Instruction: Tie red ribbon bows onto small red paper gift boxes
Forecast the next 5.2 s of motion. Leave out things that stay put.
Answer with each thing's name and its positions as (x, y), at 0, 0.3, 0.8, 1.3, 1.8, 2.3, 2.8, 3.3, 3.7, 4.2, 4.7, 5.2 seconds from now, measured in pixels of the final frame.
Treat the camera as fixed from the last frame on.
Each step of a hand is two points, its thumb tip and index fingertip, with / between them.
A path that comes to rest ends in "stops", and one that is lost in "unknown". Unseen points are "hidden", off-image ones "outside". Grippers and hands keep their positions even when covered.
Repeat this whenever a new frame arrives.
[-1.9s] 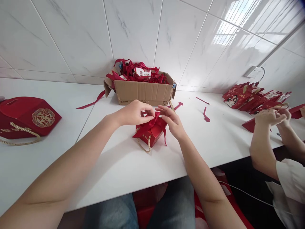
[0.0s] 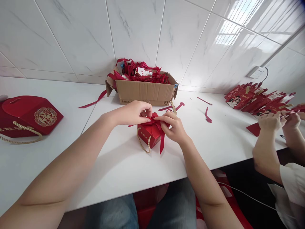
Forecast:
left hand: (151, 120)/(149, 119) (149, 126)/(151, 127) (152, 125)/(151, 121) (152, 118)/(151, 119) (151, 116)/(150, 116) (152, 116)/(156, 115) (151, 114)/(154, 111) (151, 114)/(152, 110) (153, 115)/(149, 111) (151, 114)/(148, 110) (155, 118)/(152, 118) (151, 127)/(147, 129)
right hand: (163, 122)/(154, 121) (161, 121)/(153, 122) (161, 123)/(150, 126) (161, 124)/(149, 127) (163, 124)/(149, 127) (162, 122)/(155, 122) (164, 123)/(154, 121) (165, 123)/(154, 123) (166, 125)/(154, 121) (166, 127)/(154, 122) (166, 130)/(153, 123) (167, 124)/(157, 123)

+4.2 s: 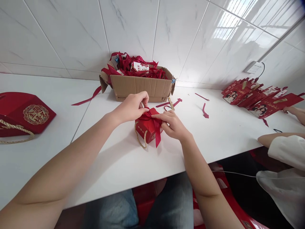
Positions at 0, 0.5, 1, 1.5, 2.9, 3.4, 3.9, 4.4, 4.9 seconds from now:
small red gift box with gold rope handle: (148, 129) (150, 129) (152, 130) (154, 133) (151, 132) (148, 132) stops
red satin ribbon: (150, 116) (154, 118) (154, 119) (158, 121) (149, 120) (145, 121) stops
left hand: (148, 110)/(145, 106) (152, 114)/(149, 114) (148, 123)/(144, 125) (166, 129)/(154, 123) (150, 108)/(146, 111) (148, 112)/(146, 115) (149, 109)/(147, 112) stops
right hand: (164, 123)/(151, 118) (163, 126)/(150, 119) (165, 120)/(154, 119) (166, 122)/(154, 122) (163, 122)/(151, 119) (160, 124)/(150, 123) (159, 124)/(147, 124) (161, 125)/(149, 120) (158, 125)/(147, 123)

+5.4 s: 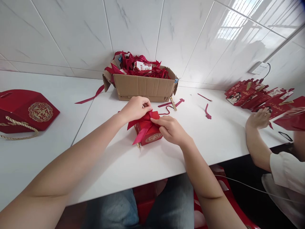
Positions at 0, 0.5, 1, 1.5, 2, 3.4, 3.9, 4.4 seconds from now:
small red gift box with gold rope handle: (149, 130) (150, 130) (150, 130) (150, 131) (150, 129) (153, 128) (152, 133) (195, 106)
red satin ribbon: (148, 118) (152, 118) (153, 117) (153, 117) (151, 117) (155, 118) (152, 123) (200, 99)
small red gift box with gold rope handle: (26, 112) (26, 112) (26, 112) (26, 112) (26, 112) (26, 112) (18, 113) (12, 115)
left hand: (152, 108)/(150, 111) (148, 116)/(149, 114) (150, 114)/(146, 115) (150, 112)/(146, 114) (148, 112)/(144, 114) (134, 111)/(130, 111) unknown
right hand: (161, 125)/(150, 122) (165, 119)/(158, 114) (165, 117)/(160, 115) (163, 119)/(162, 119) (161, 115)/(165, 121) (171, 117)/(167, 101) (165, 142)/(157, 109) (188, 105)/(210, 102)

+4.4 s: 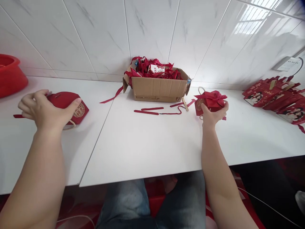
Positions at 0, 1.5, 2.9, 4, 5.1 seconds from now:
small red gift box with gold rope handle: (67, 109) (152, 130) (149, 130) stops
red satin ribbon: (19, 116) (158, 120) (194, 112) (184, 114) (177, 122)
left hand: (86, 105)/(50, 94) (136, 127)/(134, 107) (145, 145)/(141, 113) (142, 144)/(144, 115) (149, 126)/(154, 123)
right hand: (200, 104)/(225, 101) (167, 115)/(168, 125) (213, 107)/(218, 102) (174, 123)/(174, 124) (173, 122)/(163, 121)

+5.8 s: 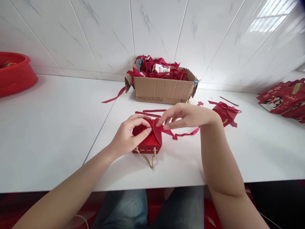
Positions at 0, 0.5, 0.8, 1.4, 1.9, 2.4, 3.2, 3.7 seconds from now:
small red gift box with gold rope handle: (147, 137) (150, 138) (150, 140) (149, 137) (151, 138) (152, 140) stops
red satin ribbon: (173, 133) (167, 135) (161, 132) (167, 138) (163, 132) (162, 132) (160, 132) (157, 128)
left hand: (151, 130)/(150, 131) (142, 123)/(141, 125) (147, 135)/(149, 131) (138, 120)/(138, 117) (138, 118)/(138, 118) (137, 118)/(138, 119) (136, 114)/(139, 117) (135, 103)/(135, 112)
right hand: (164, 128)/(157, 129) (150, 128)/(159, 131) (154, 125)/(156, 128) (171, 126)/(160, 126) (154, 124)/(162, 126) (151, 125)/(158, 129) (148, 124)/(156, 128) (146, 118)/(152, 117)

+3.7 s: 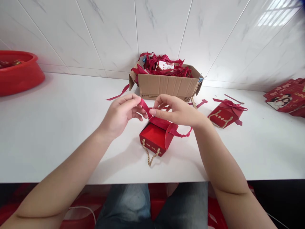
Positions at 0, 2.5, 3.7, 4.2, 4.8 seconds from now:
small red gift box with gold rope handle: (157, 136) (162, 130) stops
red satin ribbon: (162, 123) (149, 104) (153, 105) (163, 86) (182, 82)
left hand: (141, 98)/(141, 107) outside/(111, 31) outside/(110, 2) outside (225, 0)/(233, 10)
right hand: (151, 113)/(157, 113) (184, 113)/(180, 107) (197, 58)/(187, 65) (218, 41)/(197, 49) (209, 38)/(195, 58)

